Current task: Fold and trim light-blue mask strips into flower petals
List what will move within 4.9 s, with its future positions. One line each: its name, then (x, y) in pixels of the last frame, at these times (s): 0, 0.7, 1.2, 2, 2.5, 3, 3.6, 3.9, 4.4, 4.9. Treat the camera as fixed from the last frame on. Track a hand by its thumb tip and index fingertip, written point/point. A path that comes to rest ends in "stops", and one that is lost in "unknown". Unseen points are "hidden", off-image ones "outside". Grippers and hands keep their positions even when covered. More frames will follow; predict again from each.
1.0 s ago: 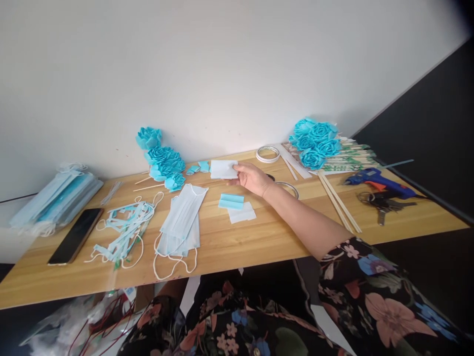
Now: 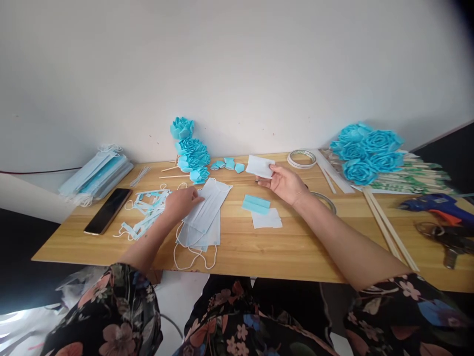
small white and light-blue mask piece: (260, 166) (258, 167) (258, 167) (258, 169) (258, 168) (253, 173) (261, 165) (260, 167) (249, 161) (251, 167)
small stack of white-sided face masks with ear loops: (204, 214) (201, 216) (205, 216) (203, 192) (195, 203) stops
left hand: (201, 197)/(195, 199) (198, 201)/(188, 208) (202, 205)/(193, 208) (201, 193)/(197, 188) (189, 198)/(185, 188) (245, 189)/(244, 183) (261, 162)/(257, 168) (264, 161)/(260, 164) (251, 151)/(246, 157) (255, 159)/(251, 164)
right hand: (268, 165)/(266, 165) (267, 166)/(264, 165) (267, 166)/(264, 166) (266, 167)/(262, 166) (266, 167)/(262, 167) (262, 171)/(255, 173) (260, 169)/(258, 169) (258, 172)/(257, 173) (266, 168)/(265, 150) (260, 173)/(259, 173)

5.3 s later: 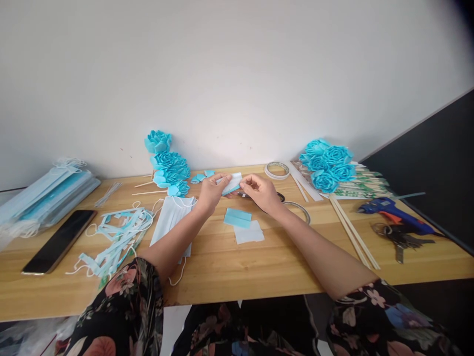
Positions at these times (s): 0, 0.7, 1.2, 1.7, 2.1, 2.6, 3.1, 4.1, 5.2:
left hand: (236, 175)/(232, 180) (237, 182)/(233, 170) (235, 179)/(233, 176) (238, 184)/(234, 173) (238, 185)/(235, 174) (237, 184)/(233, 171) (233, 181)/(229, 165) (236, 176)/(232, 185) (227, 184)/(225, 191)
right hand: (241, 185)/(242, 187) (240, 185)/(240, 183) (240, 188)/(241, 188) (242, 184)/(242, 185) (242, 183)/(244, 182) (241, 183)/(243, 166) (242, 183)/(243, 164) (247, 176)/(245, 164) (237, 194)/(224, 192)

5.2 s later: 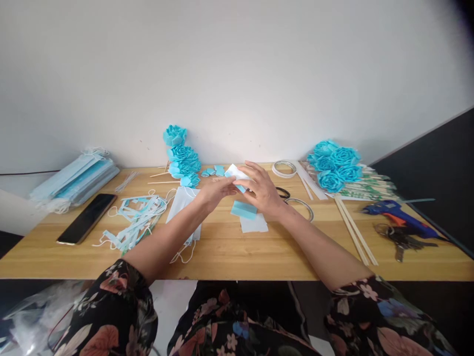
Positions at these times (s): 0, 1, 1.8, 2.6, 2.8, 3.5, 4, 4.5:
right hand: (245, 187)/(233, 184) (247, 183)/(241, 170) (241, 187)/(242, 188) (242, 186)/(242, 189) (246, 180)/(245, 175) (241, 186)/(244, 167) (244, 186)/(244, 166) (248, 187)/(237, 174)

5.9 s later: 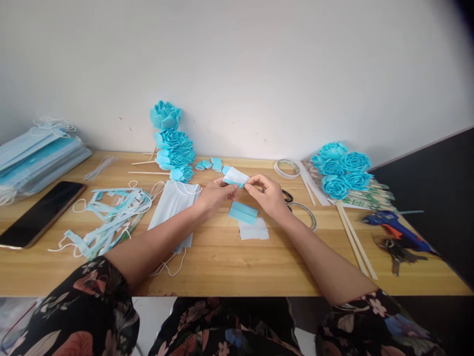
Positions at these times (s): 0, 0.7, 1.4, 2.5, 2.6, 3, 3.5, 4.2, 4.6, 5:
small white and light-blue mask piece: (236, 177) (236, 182) (241, 175) (245, 190) (244, 191) (241, 191) (240, 192) (241, 188) (245, 184) (244, 182)
left hand: (241, 187)/(237, 186) (239, 191)/(239, 187) (243, 182)/(239, 189) (244, 188)/(240, 196) (243, 187)/(241, 195) (240, 184)/(236, 194) (243, 183)/(238, 193) (239, 182)/(236, 190) (242, 184)/(239, 190) (243, 188)/(239, 197)
right hand: (246, 185)/(249, 187) (247, 185)/(251, 187) (246, 184)/(244, 171) (244, 185)/(245, 186) (245, 185)/(246, 186) (247, 188)/(244, 187) (250, 190)/(241, 188) (245, 187)/(241, 176) (244, 186)/(243, 174) (247, 184)/(245, 173)

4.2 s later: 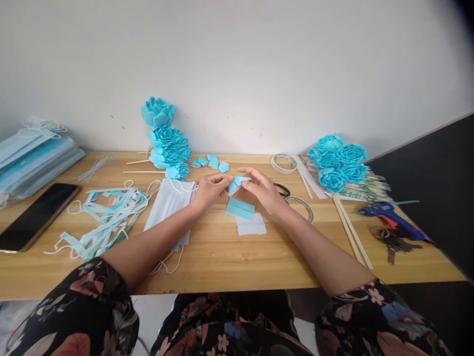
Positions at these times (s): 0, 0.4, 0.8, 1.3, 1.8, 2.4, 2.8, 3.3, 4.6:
left hand: (235, 177)/(233, 186) (237, 180)/(236, 186) (239, 184)/(235, 193) (237, 181)/(232, 192) (239, 182)/(233, 192) (239, 180)/(235, 191) (240, 183)/(234, 192) (243, 186)/(233, 195) (239, 180)/(235, 188)
right hand: (241, 183)/(237, 171) (240, 182)/(239, 170) (243, 180)/(241, 168) (248, 174)/(245, 175) (240, 181)/(241, 181) (243, 178)/(246, 182) (241, 180)/(244, 184) (240, 181)/(242, 185) (245, 183)/(237, 180)

